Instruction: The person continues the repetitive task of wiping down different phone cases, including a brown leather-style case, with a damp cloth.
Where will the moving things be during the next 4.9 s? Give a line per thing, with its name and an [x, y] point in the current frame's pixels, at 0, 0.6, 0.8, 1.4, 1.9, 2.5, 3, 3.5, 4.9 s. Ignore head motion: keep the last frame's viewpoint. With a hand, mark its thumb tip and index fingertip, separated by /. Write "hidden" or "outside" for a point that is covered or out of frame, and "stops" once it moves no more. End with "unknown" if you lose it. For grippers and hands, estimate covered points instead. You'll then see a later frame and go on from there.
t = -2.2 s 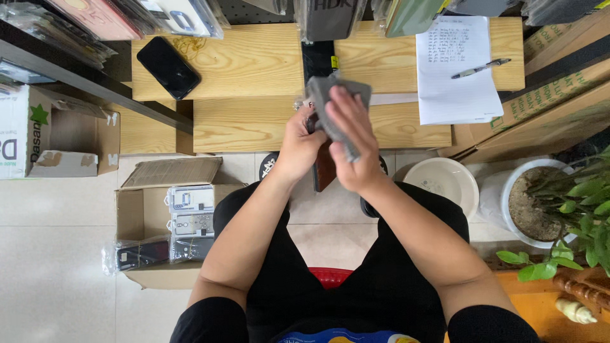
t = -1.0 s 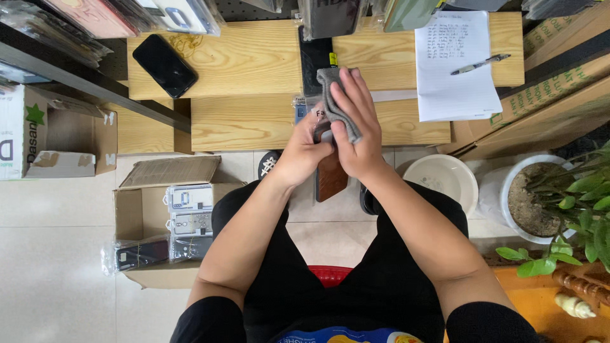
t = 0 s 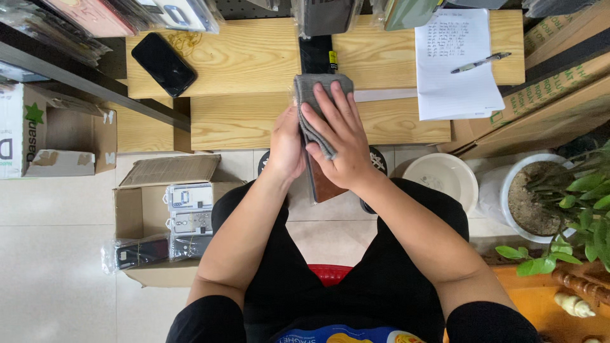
brown phone case in clear plastic sleeve: [324, 154] [328, 156] [327, 152] [314, 141] [321, 133] [301, 106] [322, 97] [294, 90] [302, 97]
gray cleaning cloth: [320, 110] [366, 99] [368, 94] [323, 112] [328, 112] [306, 125] [324, 110] [313, 121] [367, 108]
left hand: [300, 100]/[317, 105] [325, 137]/[337, 105] [313, 131]/[324, 107] [291, 85]/[322, 87] [297, 101]/[331, 93] [252, 88]/[298, 75] [307, 98]/[315, 70] [252, 78]/[272, 56] [332, 119]/[324, 101]
right hand: [306, 149]/[302, 111] [368, 105]/[354, 96] [376, 98]/[366, 97] [298, 154]/[295, 115] [308, 148]/[302, 112] [287, 170]/[278, 137] [309, 142]/[303, 110] [290, 161]/[281, 135] [380, 86]/[368, 81]

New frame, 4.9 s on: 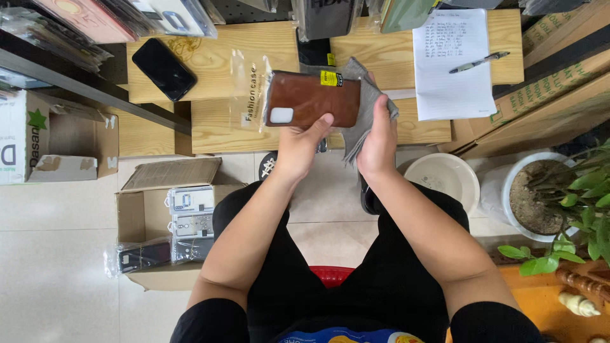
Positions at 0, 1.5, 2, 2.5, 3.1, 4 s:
brown phone case in clear plastic sleeve: [303, 99] [281, 91] [259, 84] [281, 84] [298, 92] [304, 81]
gray cleaning cloth: [367, 110] [338, 134] [328, 136] [345, 129] [373, 122] [317, 131]
left hand: [333, 121]/[324, 103] [311, 106]/[301, 87] [293, 95]/[281, 80] [309, 103]/[299, 86] [316, 114]/[312, 93] [289, 110]/[310, 84]
right hand: [380, 87]/[368, 83] [345, 98]/[348, 95] [343, 116]/[346, 122] [361, 100]/[361, 108] [362, 109]/[368, 92] [308, 182]/[300, 134]

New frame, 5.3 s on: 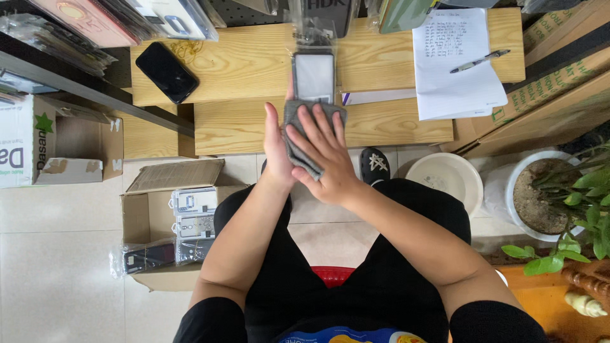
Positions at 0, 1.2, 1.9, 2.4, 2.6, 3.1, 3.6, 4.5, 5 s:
brown phone case in clear plastic sleeve: [315, 91] [265, 85] [344, 125] [296, 96] [294, 91] [344, 129] [326, 148] [326, 133] [321, 137]
gray cleaning cloth: [313, 131] [301, 145] [370, 85] [337, 125] [301, 151] [353, 98] [332, 125] [344, 118] [343, 112]
left hand: [260, 99]/[302, 79] [259, 105]/[241, 72] [336, 156]/[343, 105] [288, 117]/[275, 83] [253, 103]/[271, 68] [346, 142]/[348, 102] [337, 142]/[342, 119] [338, 135]/[348, 128] [328, 125]/[329, 102]
right hand: [290, 174]/[286, 132] [297, 176]/[290, 141] [370, 106]/[371, 66] [333, 166]/[321, 119] [287, 190]/[278, 150] [350, 125]/[351, 81] [320, 170]/[303, 132] [346, 127]/[332, 97] [342, 151]/[329, 114]

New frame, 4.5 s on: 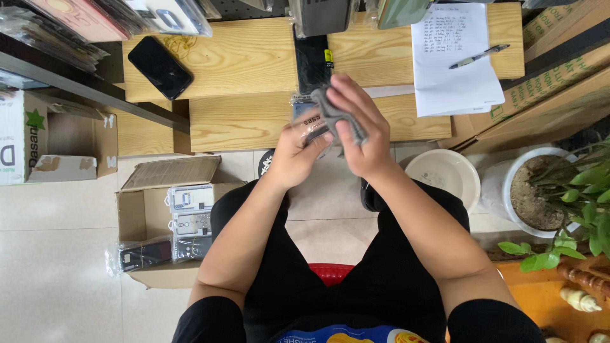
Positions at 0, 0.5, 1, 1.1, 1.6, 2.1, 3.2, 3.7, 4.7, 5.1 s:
brown phone case in clear plastic sleeve: [322, 131] [318, 135] [293, 114] [277, 105] [266, 102] [311, 125] [297, 89] [335, 134] [313, 88] [342, 132]
gray cleaning cloth: [340, 116] [339, 110] [351, 102] [355, 100] [312, 131] [334, 116] [303, 130] [348, 91] [317, 131] [350, 100]
left hand: [335, 134]/[345, 126] [324, 123]/[325, 99] [277, 94]/[271, 74] [253, 80]/[252, 74] [244, 79]/[246, 78] [310, 104]/[306, 85] [264, 87]/[316, 80] [335, 131]/[346, 106] [298, 109]/[301, 80] [345, 143]/[340, 97]
right hand: [342, 125]/[328, 95] [339, 150]/[325, 112] [370, 100]/[359, 93] [361, 110]/[355, 86] [303, 151]/[300, 124] [328, 126]/[327, 93] [285, 169]/[275, 134] [349, 106]/[349, 68] [324, 153]/[309, 114] [360, 123]/[349, 80]

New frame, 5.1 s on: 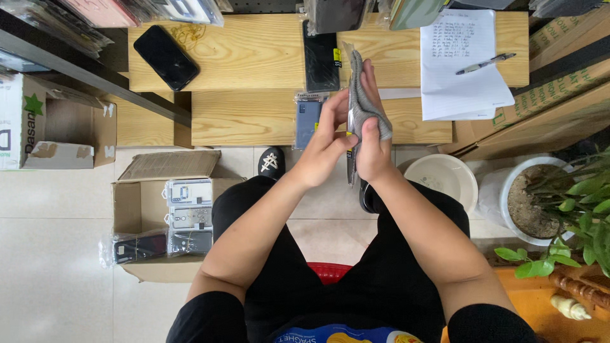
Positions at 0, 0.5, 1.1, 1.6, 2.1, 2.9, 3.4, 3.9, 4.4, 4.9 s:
brown phone case in clear plastic sleeve: [351, 131] [337, 137] [330, 142] [332, 142] [325, 118] [338, 142] [342, 141] [328, 103] [348, 127] [325, 157]
gray cleaning cloth: [363, 100] [341, 108] [341, 113] [346, 115] [370, 109] [341, 120] [344, 119] [376, 90] [363, 100] [333, 116]
left hand: [354, 142]/[351, 97] [348, 139]/[346, 87] [339, 120]/[346, 124] [336, 130]/[344, 126] [326, 115]/[329, 90] [344, 135]/[336, 153] [344, 141]/[354, 139] [326, 119]/[331, 85] [345, 143]/[356, 100] [343, 140]/[346, 100]
right hand: [372, 123]/[362, 80] [343, 147]/[331, 99] [341, 148]/[319, 119] [348, 147]/[323, 119] [389, 96]/[368, 80] [341, 124]/[328, 103] [347, 123]/[330, 105] [381, 113]/[382, 74] [366, 108]/[364, 75] [335, 158]/[320, 115]

